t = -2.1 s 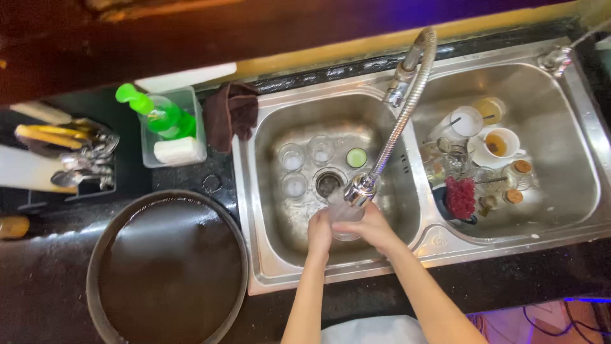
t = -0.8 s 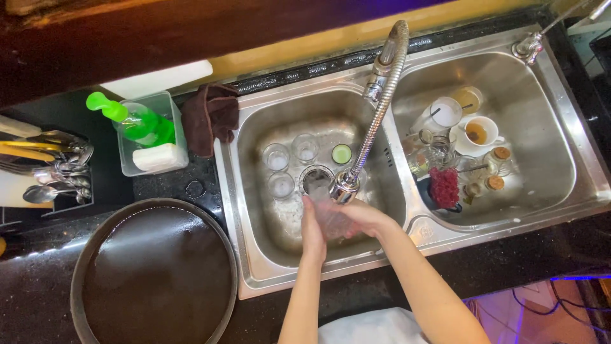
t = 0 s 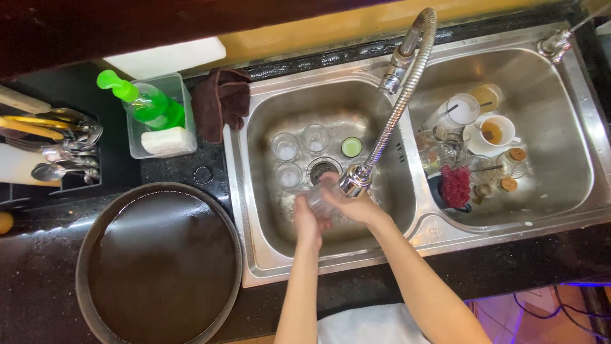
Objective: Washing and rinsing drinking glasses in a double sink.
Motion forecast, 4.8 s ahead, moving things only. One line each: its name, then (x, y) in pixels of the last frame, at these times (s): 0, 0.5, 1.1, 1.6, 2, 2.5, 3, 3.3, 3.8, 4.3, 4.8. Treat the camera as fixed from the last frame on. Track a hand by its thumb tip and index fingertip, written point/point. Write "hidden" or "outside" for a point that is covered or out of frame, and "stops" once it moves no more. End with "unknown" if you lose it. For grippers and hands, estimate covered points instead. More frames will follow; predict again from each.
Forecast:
clear ribbed drinking glass: (323, 199) (323, 201) (335, 201) (336, 196) (330, 199) (330, 200) (340, 204) (338, 202) (327, 204) (260, 220) (201, 227)
left hand: (301, 196)/(313, 192) (300, 194)/(310, 190) (308, 188)/(327, 186) (297, 188)/(320, 187) (297, 192)/(317, 193) (289, 204)/(308, 198) (299, 193)/(321, 193) (298, 194)/(319, 192) (320, 190)/(323, 190) (268, 226)/(235, 217) (213, 238)/(167, 228)
right hand: (322, 192)/(321, 180) (324, 201)/(324, 182) (359, 181)/(345, 191) (354, 184)/(331, 198) (355, 186)/(352, 183) (350, 194)/(342, 187) (354, 191)/(329, 203) (350, 189)/(327, 201) (341, 200)/(336, 197) (287, 232)/(280, 210) (222, 251)/(218, 243)

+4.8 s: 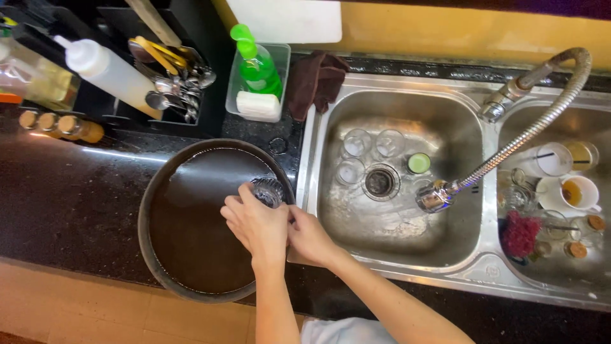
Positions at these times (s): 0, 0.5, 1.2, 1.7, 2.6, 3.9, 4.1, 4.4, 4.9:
clear drinking glass: (349, 172) (344, 175) (388, 217) (396, 219) (398, 217) (403, 221) (405, 221) (394, 223) (402, 221)
left hand: (283, 207)/(248, 185) (310, 203)/(269, 186) (400, 245)/(368, 200) (406, 236)/(373, 198) (389, 194)/(392, 193) (404, 199)/(398, 187) (423, 203)/(379, 177) (395, 207)/(398, 208) (396, 195)/(404, 188)
right hand: (283, 223)/(279, 214) (345, 175)/(340, 187) (402, 223)/(398, 232) (416, 218)/(408, 230) (393, 235)/(399, 219) (391, 238)/(395, 227) (391, 234)/(413, 225) (394, 248)/(405, 223) (391, 243)/(408, 219)

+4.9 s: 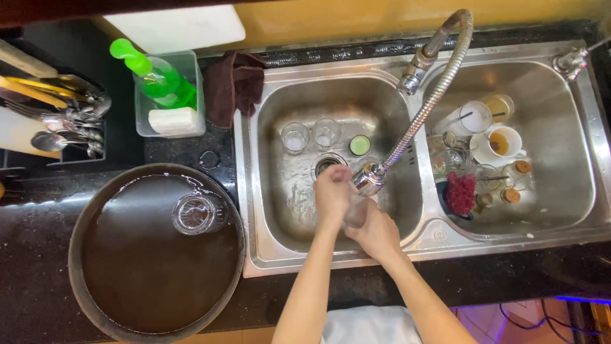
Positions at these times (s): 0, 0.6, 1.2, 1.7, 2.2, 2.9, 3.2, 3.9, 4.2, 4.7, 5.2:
clear drinking glass: (353, 207) (352, 203) (349, 200) (334, 195) (332, 197) (345, 202) (348, 205) (346, 199) (343, 208) (344, 199) (342, 196)
left hand: (345, 182)/(352, 173) (325, 181)/(340, 173) (317, 188)/(319, 179) (315, 178)/(325, 178) (305, 184)/(325, 188) (334, 180)/(315, 167) (319, 179)/(332, 162) (300, 186)/(321, 182) (300, 185)/(321, 180) (301, 188)/(319, 185) (317, 195)/(329, 200)
right hand: (346, 231)/(359, 203) (351, 226)/(357, 207) (350, 227)/(348, 205) (348, 202)/(344, 188) (341, 199)/(334, 182) (361, 195)/(354, 188) (344, 218)/(348, 187) (341, 214)/(351, 186) (346, 199)/(338, 195) (335, 216)/(345, 192) (335, 214)/(339, 190)

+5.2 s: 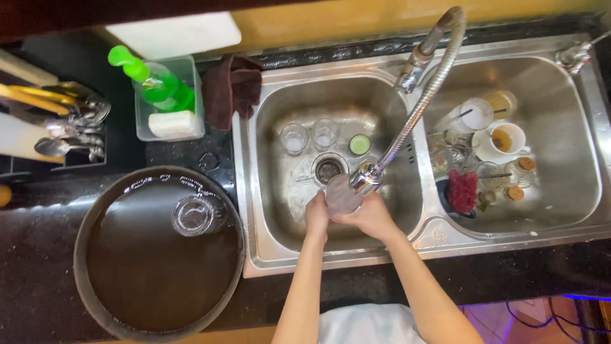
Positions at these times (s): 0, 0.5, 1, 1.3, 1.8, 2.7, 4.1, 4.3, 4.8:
clear drinking glass: (342, 196) (346, 208) (341, 195) (338, 194) (340, 200) (339, 196) (338, 202) stops
left hand: (318, 195)/(330, 200) (323, 192)/(333, 193) (326, 185)/(343, 179) (317, 188)/(325, 183) (321, 201)/(338, 200) (346, 202)/(352, 212) (348, 223)/(326, 217) (350, 221)/(333, 220) (358, 222)/(338, 232)
right hand: (334, 215)/(338, 190) (349, 196)/(338, 200) (334, 216)/(343, 186) (340, 207)/(351, 182) (336, 187)/(339, 179) (352, 188)/(340, 185) (347, 187)/(345, 184) (345, 183)/(343, 171) (344, 176)/(342, 181)

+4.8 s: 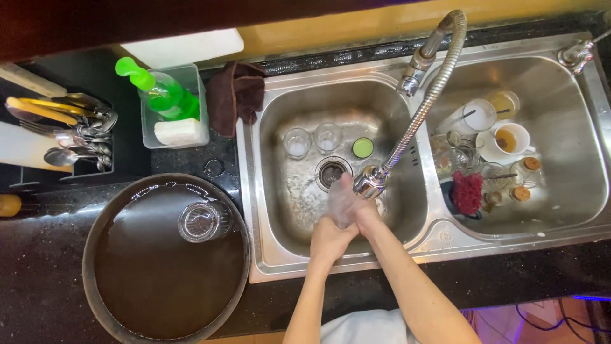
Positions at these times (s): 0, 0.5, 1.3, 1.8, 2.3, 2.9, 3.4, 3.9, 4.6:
left hand: (360, 225)/(341, 236) (353, 223)/(335, 209) (350, 226)/(330, 205) (328, 205)/(341, 210) (315, 204)/(330, 204) (315, 205)/(330, 206) (315, 193)/(319, 191) (319, 190)/(320, 189) (307, 189)/(308, 186)
right hand: (346, 179)/(344, 184) (348, 197)/(342, 188) (356, 191)/(353, 186) (339, 206)/(342, 192) (342, 221)/(345, 187) (348, 197)/(339, 198) (349, 206)/(344, 199) (360, 200)/(353, 193) (341, 207)/(337, 207)

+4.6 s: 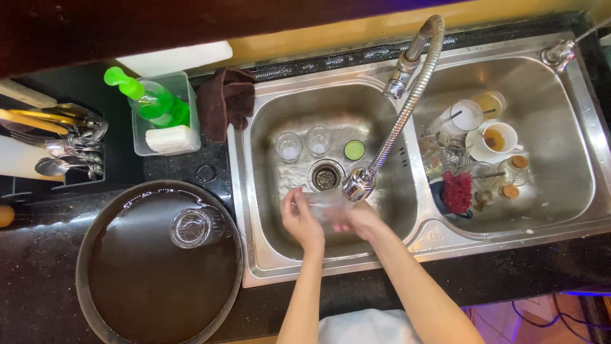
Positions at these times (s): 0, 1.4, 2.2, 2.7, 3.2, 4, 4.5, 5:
clear drinking glass: (326, 207) (332, 208) (340, 207) (341, 207) (334, 210) (280, 236) (144, 208) (159, 203)
left hand: (296, 193)/(298, 190) (302, 199)/(312, 203) (322, 210)/(321, 207) (325, 216)/(323, 213) (308, 207)/(316, 210) (270, 264)/(239, 253) (122, 218)/(88, 204) (164, 202)/(126, 192)
right hand: (331, 210)/(328, 210) (356, 209)/(350, 213) (342, 212)/(338, 200) (336, 226)/(342, 198) (340, 206)/(332, 207) (291, 228)/(271, 234) (189, 255)/(194, 212) (320, 195)/(318, 193)

